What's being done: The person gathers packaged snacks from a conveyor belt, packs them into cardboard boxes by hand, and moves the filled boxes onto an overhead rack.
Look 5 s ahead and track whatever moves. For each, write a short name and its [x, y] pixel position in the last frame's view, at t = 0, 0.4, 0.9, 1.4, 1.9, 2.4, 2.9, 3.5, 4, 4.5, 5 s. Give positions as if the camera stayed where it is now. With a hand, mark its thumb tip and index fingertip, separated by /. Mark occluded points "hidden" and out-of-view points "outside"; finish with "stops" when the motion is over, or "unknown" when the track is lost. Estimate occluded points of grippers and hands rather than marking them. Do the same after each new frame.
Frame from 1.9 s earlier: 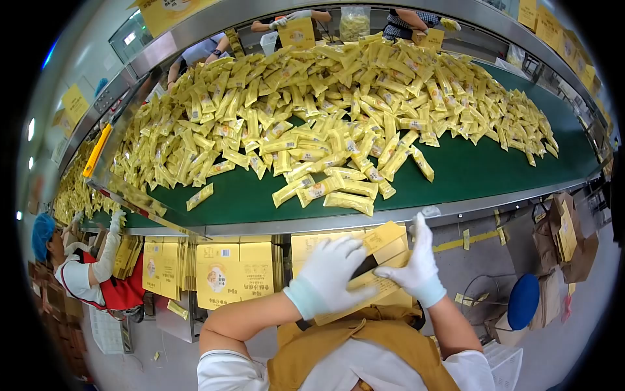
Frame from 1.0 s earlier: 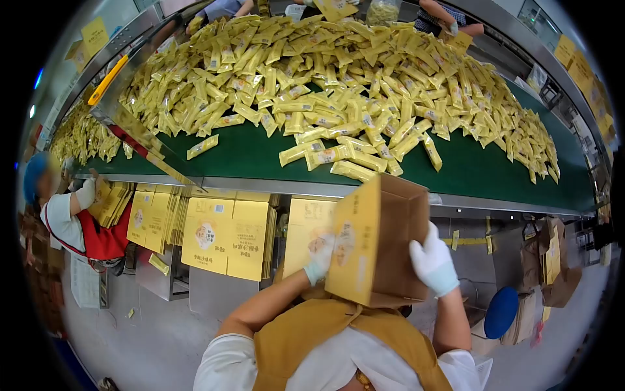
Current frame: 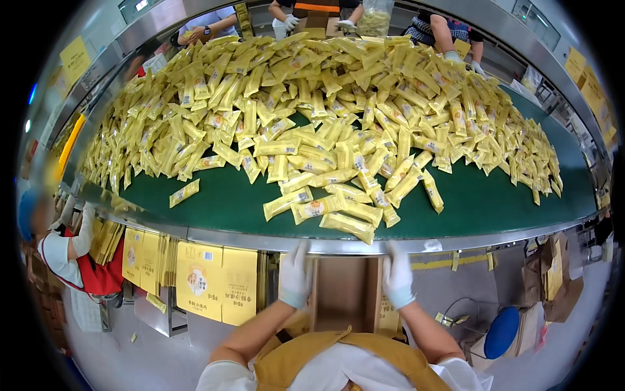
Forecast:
bunch of yellow snack packets: hidden hidden [301, 211] [360, 234] [286, 204] [288, 211] [290, 218] [343, 180] [314, 216] [310, 214] [345, 295]
bunch of yellow snack packets: hidden hidden [367, 219] [402, 194] [412, 176] [420, 204] [413, 199] [402, 199] [396, 215] [411, 229] [332, 325]
left hand: [310, 261]/[304, 241] [341, 218]/[341, 181] [314, 229]/[319, 202] [356, 242]/[366, 229] [285, 216]/[285, 194] [285, 217]/[292, 198] [296, 241]/[291, 199] [341, 206]/[336, 168] [325, 239]/[316, 187] [321, 236]/[303, 189] [349, 289]/[356, 259]
right hand: [385, 259]/[391, 243] [349, 223]/[348, 183] [376, 235]/[376, 207] [407, 204]/[412, 187] [407, 187]/[420, 179] [422, 217]/[429, 202] [420, 219]/[417, 184] [407, 223]/[404, 191] [393, 236]/[402, 192] [397, 264]/[424, 202] [341, 336]/[331, 305]

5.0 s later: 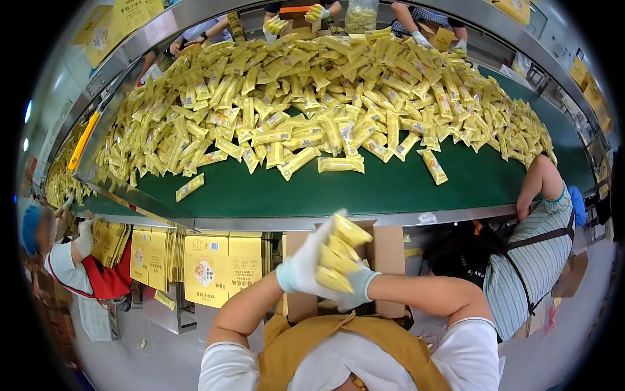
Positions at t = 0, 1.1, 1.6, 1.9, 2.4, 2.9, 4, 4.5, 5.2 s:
bunch of yellow snack packets: hidden hidden [308, 153] [307, 177] [302, 184] [300, 195] [320, 181] [315, 138] [322, 185]
bunch of yellow snack packets: hidden hidden hidden [381, 164] [419, 164] [379, 179] [379, 185] [394, 180] [398, 190]
left hand: [343, 242]/[350, 223] [314, 204]/[328, 206] [324, 166]/[318, 139] [313, 198]/[308, 167] [306, 188]/[307, 169] [299, 207]/[294, 191] [322, 203]/[320, 164] [332, 144]/[314, 127] [332, 205]/[314, 161]
right hand: [344, 307]/[333, 277] [383, 194]/[372, 193] [336, 155]/[343, 130] [375, 174]/[390, 149] [418, 176]/[423, 159] [384, 189]/[387, 178] [379, 205]/[393, 182] [394, 200]/[402, 172] [391, 208]/[409, 160]

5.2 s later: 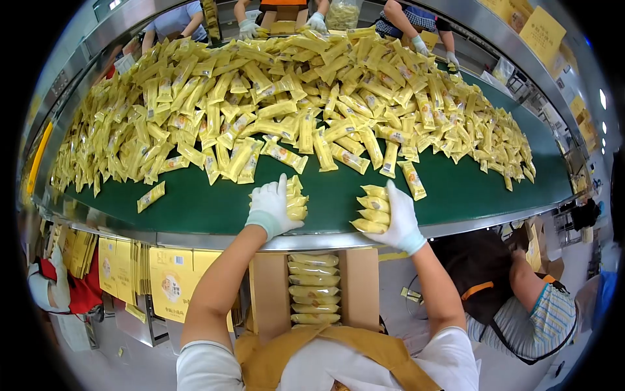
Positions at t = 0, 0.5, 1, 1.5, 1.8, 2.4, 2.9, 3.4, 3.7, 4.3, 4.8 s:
bunch of yellow snack packets: [290, 200] [256, 251] [329, 284] [321, 273] [313, 271] stops
bunch of yellow snack packets: [374, 210] [333, 300] [308, 321] [308, 316] [315, 306] stops
bunch of yellow snack packets: hidden hidden hidden hidden hidden [280, 179] [267, 199] [260, 197] [262, 201] [270, 209] [269, 216]
bunch of yellow snack packets: hidden hidden hidden hidden [411, 169] [395, 189] [401, 196] [374, 171] [308, 184] [339, 202] [339, 211]
left hand: [301, 224]/[282, 174] [254, 280]/[274, 225] [326, 291]/[335, 259] [308, 302]/[323, 260] [259, 172]/[253, 157] [287, 197]/[281, 167] [276, 218]/[268, 197] [262, 217]/[257, 196] [270, 224]/[268, 205] [275, 217]/[270, 198] [271, 232]/[270, 201]
right hand: [366, 230]/[390, 179] [345, 326]/[326, 266] [315, 324]/[304, 311] [321, 318]/[317, 310] [404, 175]/[404, 165] [344, 190]/[353, 164] [396, 208]/[406, 201] [373, 187]/[384, 182] [314, 205]/[323, 193] [343, 224]/[351, 191] [349, 230]/[348, 193]

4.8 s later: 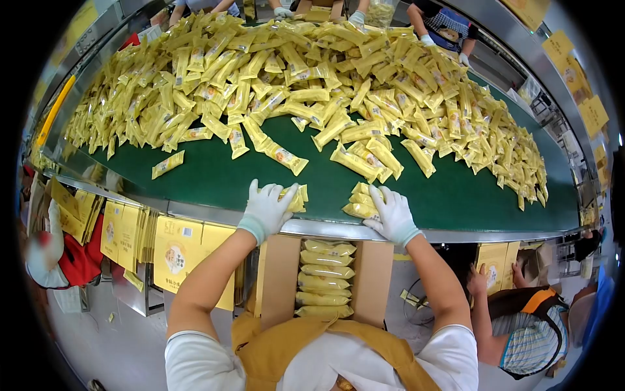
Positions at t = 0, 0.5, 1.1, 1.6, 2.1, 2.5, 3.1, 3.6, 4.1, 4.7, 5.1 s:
yellow cardboard box: [326, 279] [326, 279] [326, 279] [325, 275] [335, 267] [343, 212] outside hidden hidden hidden hidden
bunch of yellow snack packets: [290, 198] [284, 191] [339, 284] [334, 279] [361, 265] [361, 265] hidden hidden hidden hidden hidden
bunch of yellow snack packets: [363, 201] [329, 310] [323, 332] [345, 333] [345, 333] [345, 333] hidden hidden hidden hidden hidden
heap of yellow snack packets: hidden hidden hidden hidden hidden hidden [397, 81] [397, 81] [359, 121] [338, 149] [316, 161]
left hand: [289, 214]/[293, 183] [289, 221]/[275, 172] [331, 301]/[347, 276] [341, 331]/[346, 277] [254, 268]/[259, 254] [293, 240]/[296, 218] unknown
right hand: [367, 223]/[372, 186] [350, 314]/[335, 280] [336, 331]/[331, 319] [350, 239]/[375, 231] [398, 258]/[401, 251] [405, 236]/[408, 246] outside [445, 103]/[446, 91] [425, 126]/[439, 125] [374, 143]/[387, 133] [381, 191]/[390, 178]

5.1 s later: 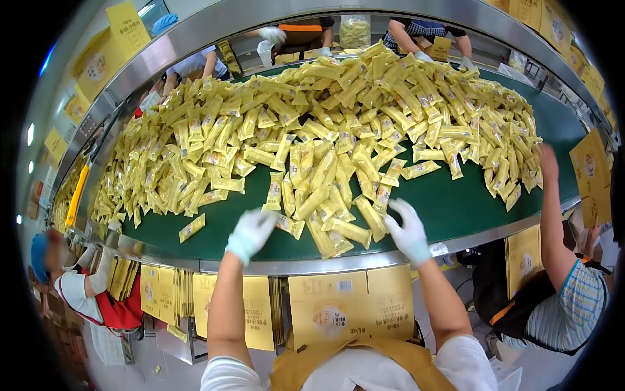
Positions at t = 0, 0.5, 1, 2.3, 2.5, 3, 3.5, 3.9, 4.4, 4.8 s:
yellow cardboard box: [352, 306] [351, 309] [398, 321] [354, 320] [360, 327] [366, 306] [377, 315] [347, 319] [350, 304] [350, 307]
left hand: [276, 218]/[276, 219] [305, 291]/[285, 281] [325, 382]/[352, 378] [342, 317]/[340, 288] [359, 350]/[362, 317] [335, 334]/[316, 273] [331, 316]/[352, 306] [318, 311]/[315, 304] [321, 303]/[308, 287] [334, 245]/[334, 206]
right hand: [386, 218]/[393, 203] [403, 278]/[415, 270] [476, 281]/[469, 256] [386, 357]/[386, 298] [384, 321]/[419, 265] [437, 266]/[420, 258] [415, 312]/[428, 284] [358, 320]/[385, 286] [376, 297]/[382, 282] [346, 248]/[340, 207]

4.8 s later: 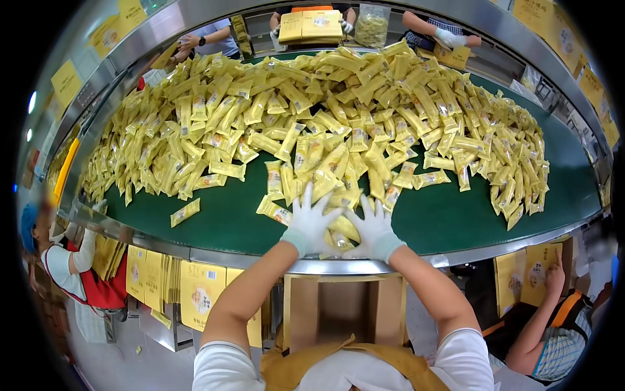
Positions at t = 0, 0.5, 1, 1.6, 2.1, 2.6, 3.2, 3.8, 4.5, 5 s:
bunch of yellow snack packets: hidden [314, 230] [308, 233] [301, 214] [315, 195] [316, 226] [267, 212] [299, 228] [341, 307] [346, 307]
bunch of yellow snack packets: hidden [394, 224] [428, 216] [375, 192] [350, 199] [377, 230] [348, 205] [371, 227] [330, 339] hidden
left hand: [337, 247]/[341, 206] [325, 257]/[324, 215] [302, 242]/[314, 228] [313, 223]/[302, 209] [316, 208]/[305, 191] [326, 246]/[313, 202] [285, 208]/[266, 201] [315, 251]/[297, 209] [349, 347]/[348, 259] [354, 307]/[368, 288]
right hand: [349, 251]/[347, 208] [382, 242]/[387, 209] [430, 233]/[438, 213] [374, 211]/[378, 188] [359, 208]/[360, 198] [379, 250]/[389, 214] [347, 227]/[357, 192] [371, 251]/[378, 203] [343, 343]/[322, 316] [337, 340]/[330, 325]

